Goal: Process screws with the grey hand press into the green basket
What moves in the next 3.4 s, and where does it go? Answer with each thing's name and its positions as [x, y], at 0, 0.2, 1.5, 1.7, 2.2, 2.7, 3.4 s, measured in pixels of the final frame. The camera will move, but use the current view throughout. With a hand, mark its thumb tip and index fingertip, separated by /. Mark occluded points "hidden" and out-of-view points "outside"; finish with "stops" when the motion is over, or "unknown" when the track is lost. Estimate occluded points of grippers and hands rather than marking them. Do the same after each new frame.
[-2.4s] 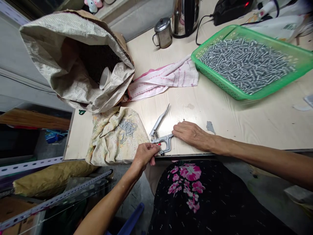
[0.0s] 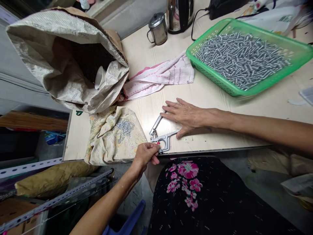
grey hand press: [160, 135] [160, 135] [167, 130] [160, 128] [157, 132] [159, 131] [155, 129]
left hand: [164, 145]/[160, 149] [163, 145]/[159, 149] [170, 131]/[170, 127] [176, 137]/[173, 124] [191, 149]/[181, 132] [173, 142]/[181, 133] [126, 139]/[129, 138]
right hand: [176, 138]/[162, 116] [176, 135]/[164, 116] [176, 128]/[177, 125] [174, 122]/[174, 116] [158, 134]/[158, 135] [137, 137]/[139, 138] [181, 124]/[174, 117]

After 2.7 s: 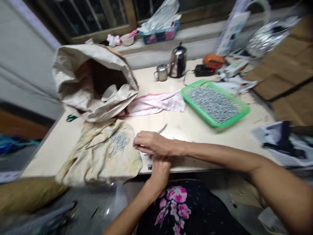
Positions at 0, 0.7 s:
left hand: [168, 159]/[175, 152] [122, 151]/[125, 151]
right hand: [139, 148]/[140, 149] [178, 141]/[172, 134]

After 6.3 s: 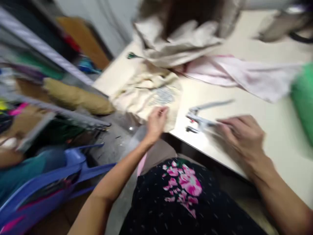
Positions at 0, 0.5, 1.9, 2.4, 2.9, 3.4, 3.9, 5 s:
left hand: [169, 112]/[171, 112] [193, 120]/[191, 121] unknown
right hand: [219, 124]/[219, 122] [214, 127]/[212, 118] unknown

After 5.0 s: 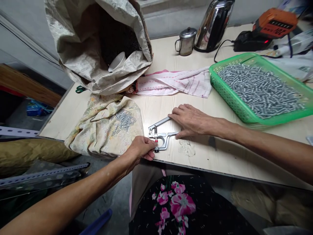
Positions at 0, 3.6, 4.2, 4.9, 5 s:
left hand: [159, 143]/[156, 148] [187, 150]/[190, 144] [154, 144]/[148, 148] [146, 139]/[139, 146] [155, 129]/[146, 136]
right hand: [176, 137]/[172, 120] [175, 115]/[177, 115] [170, 146]/[168, 140] [170, 135]/[168, 139] [170, 136]/[168, 139]

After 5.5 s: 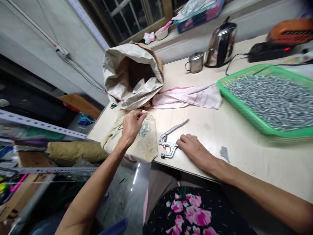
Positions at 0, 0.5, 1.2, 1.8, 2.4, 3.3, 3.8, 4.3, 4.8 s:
grey hand press: [169, 143] [172, 142] [173, 143] [172, 143] [171, 142] [171, 143] [170, 144] [179, 139] [184, 141]
left hand: [146, 116]/[146, 117] [132, 139]/[133, 140] [132, 141]/[134, 142] [138, 140]/[140, 139] [164, 150]/[164, 151] [165, 151]/[164, 156] [165, 150]/[164, 156] [179, 147]/[180, 134] [185, 144]/[183, 142]
right hand: [182, 144]/[179, 147] [181, 146]/[179, 146] [178, 148]/[179, 147] [179, 148]/[178, 147] [180, 144]/[180, 145] [181, 151]/[175, 131] [184, 149]/[181, 132] [183, 148]/[182, 138] [190, 143]/[193, 142]

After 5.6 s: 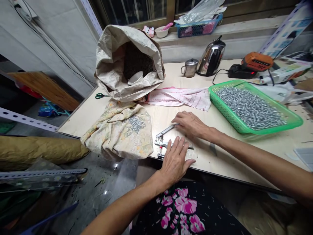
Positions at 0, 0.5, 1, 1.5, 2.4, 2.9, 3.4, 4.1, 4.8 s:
grey hand press: [165, 141] [164, 136] [166, 143] [165, 141] [164, 142] [164, 141] [164, 141] [173, 137] [168, 134]
small silver screw: hidden hidden hidden [157, 145] [161, 149] [162, 149] [161, 150] hidden hidden
left hand: [195, 162]/[190, 146] [125, 137]/[125, 137] [123, 134]/[125, 133] [159, 146]/[157, 147] [165, 150]/[157, 154] [167, 148]/[160, 152] [166, 150]/[157, 154] [176, 147]/[177, 132] [181, 145]/[182, 137]
right hand: [175, 125]/[172, 124] [158, 149]/[161, 153] [229, 109]/[219, 106] [174, 145]/[178, 147] [175, 143]/[178, 145] [177, 140]/[178, 144] [178, 151]/[173, 125] [182, 147]/[181, 134] [185, 137]/[186, 133]

